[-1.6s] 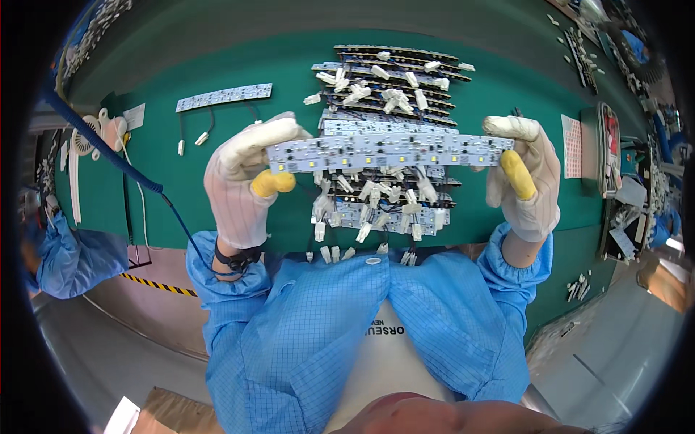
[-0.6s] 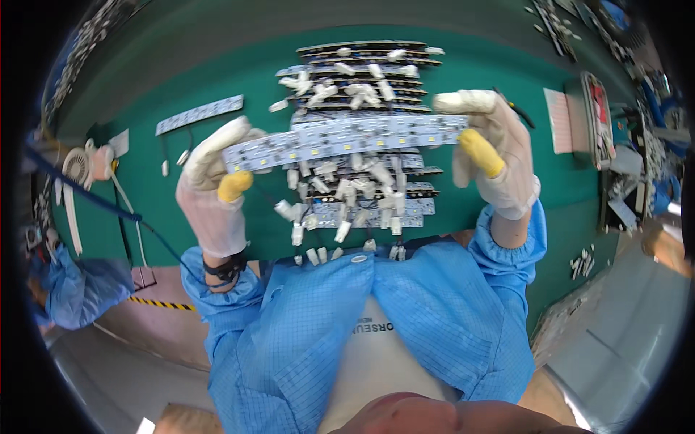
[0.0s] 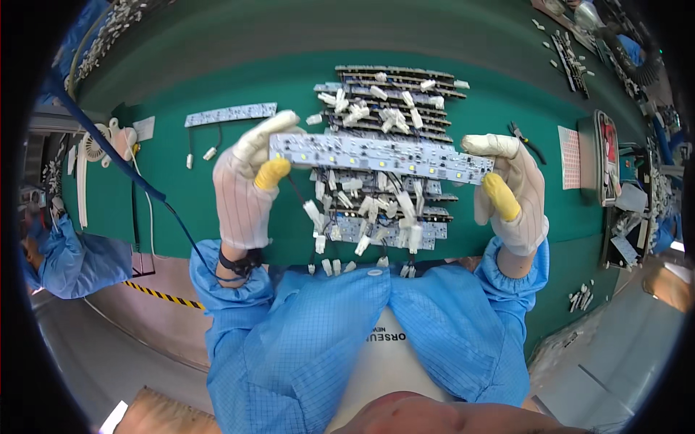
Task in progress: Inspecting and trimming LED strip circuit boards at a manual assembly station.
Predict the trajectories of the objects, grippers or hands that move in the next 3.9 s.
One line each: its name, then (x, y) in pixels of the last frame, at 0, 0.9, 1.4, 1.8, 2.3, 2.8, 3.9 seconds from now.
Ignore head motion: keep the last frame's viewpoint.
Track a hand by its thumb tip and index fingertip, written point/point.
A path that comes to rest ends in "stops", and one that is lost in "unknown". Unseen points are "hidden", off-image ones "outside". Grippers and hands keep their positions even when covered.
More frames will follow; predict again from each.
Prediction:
white LED strip board with wire connectors: (382, 155) (381, 149) (379, 146) (383, 139) (380, 145) (365, 143) (234, 123)
left hand: (294, 163)/(288, 119) (299, 165)/(296, 123) (290, 134)/(286, 107) (290, 171)/(305, 129) (281, 144)/(292, 115) (293, 134)/(297, 114) (231, 127)/(243, 105)
right hand: (492, 170)/(475, 138) (490, 152)/(469, 128) (479, 173)/(461, 136) (481, 136)/(463, 115) (463, 173)/(462, 128) (458, 180)/(445, 130) (463, 76)/(454, 53)

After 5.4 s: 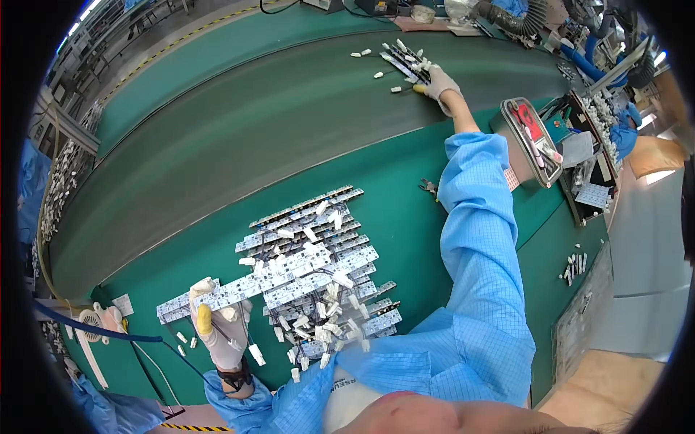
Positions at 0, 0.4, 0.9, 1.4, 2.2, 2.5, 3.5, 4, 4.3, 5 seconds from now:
white LED strip board with wire connectors: (264, 281) (265, 287) (289, 284) (310, 280) (322, 304) (324, 306) (303, 287) (317, 287) (302, 293) (315, 298)
bunch of LED strip boards: (408, 64) (400, 66) (383, 61) (277, 195) (278, 202) (284, 200) (288, 192) stops
left hand: (204, 308)/(205, 282) (204, 308)/(207, 282) (207, 311)/(214, 286) (237, 316)/(251, 289) (258, 334)/(270, 304) (258, 333)/(275, 305) (243, 347)/(248, 303) (264, 352)/(239, 313) (255, 362)/(223, 320) (262, 359)/(234, 317)
right hand: (416, 88)/(425, 69) (404, 85)/(429, 63) (403, 80)/(403, 69) (330, 189)/(305, 186) (318, 195)/(292, 197) (329, 197)/(300, 167) (384, 247)/(356, 217) (381, 284)/(359, 255) (374, 320)/(350, 264) (366, 277)/(354, 244)

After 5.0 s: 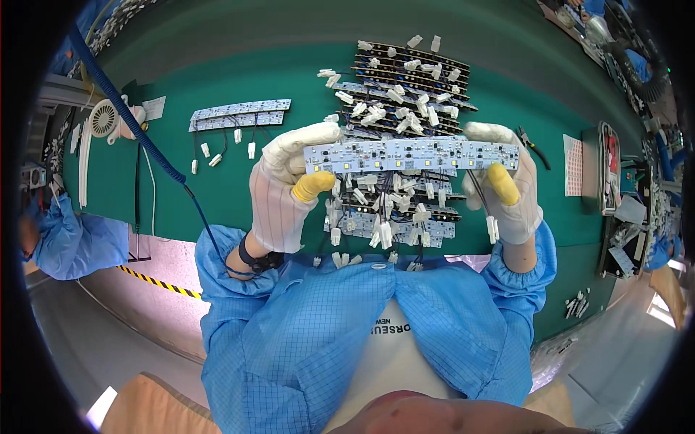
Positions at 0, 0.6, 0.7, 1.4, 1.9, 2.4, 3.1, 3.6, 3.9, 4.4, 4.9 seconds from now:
white LED strip board with wire connectors: (413, 154) (406, 150) (394, 149) (393, 152) (391, 151) (396, 140) stops
left hand: (330, 181)/(318, 124) (340, 213)/(331, 148) (341, 205)/(331, 148) (351, 186)/(348, 140) (350, 180)/(347, 138) (255, 154)/(229, 118) (170, 178)/(142, 154) (189, 167)/(158, 125) (188, 159)/(161, 127) (206, 165)/(214, 112) (291, 193)/(294, 175)
right hand: (479, 158)/(472, 129) (480, 141)/(475, 121) (473, 133)/(465, 113) (475, 133)/(459, 119) (483, 131)/(461, 117) (496, 112)/(501, 87) (615, 86)/(605, 51) (592, 84)/(587, 38) (580, 74)/(568, 30) (580, 95)/(546, 4) (498, 279)/(501, 265)

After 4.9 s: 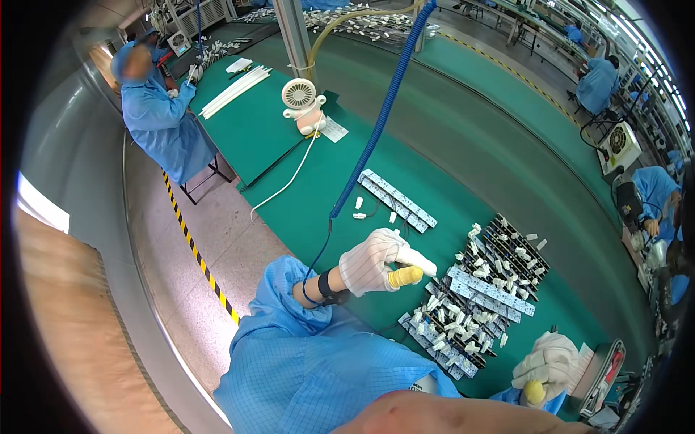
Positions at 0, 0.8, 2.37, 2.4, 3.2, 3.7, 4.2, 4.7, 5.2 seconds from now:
left hand: (421, 280)/(427, 271) (433, 291)/(439, 281) (445, 306)/(454, 299) (445, 307)/(454, 300) (399, 198)/(382, 149) (393, 196)/(359, 149) (393, 207)/(363, 162) (406, 216)/(382, 169) (451, 278)/(458, 225)
right hand: (515, 386)/(514, 386) (490, 355)/(495, 355) (503, 313)/(512, 286) (503, 313)/(512, 286) (505, 312)/(517, 289) (508, 316)/(527, 301) (506, 317)/(523, 303) stops

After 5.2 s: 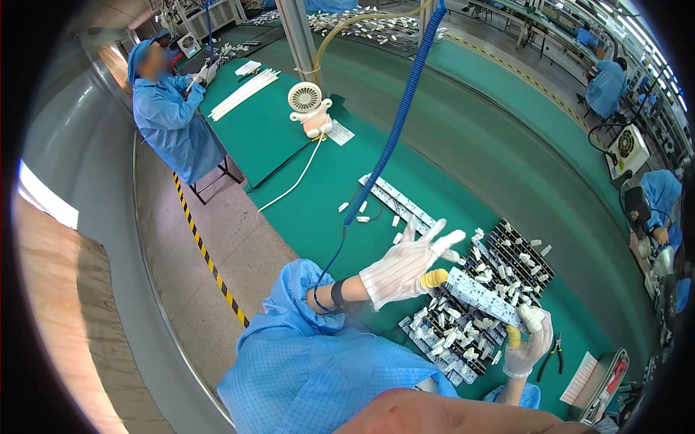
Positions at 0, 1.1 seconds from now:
left hand: (450, 283)/(459, 230) (460, 297)/(472, 269)

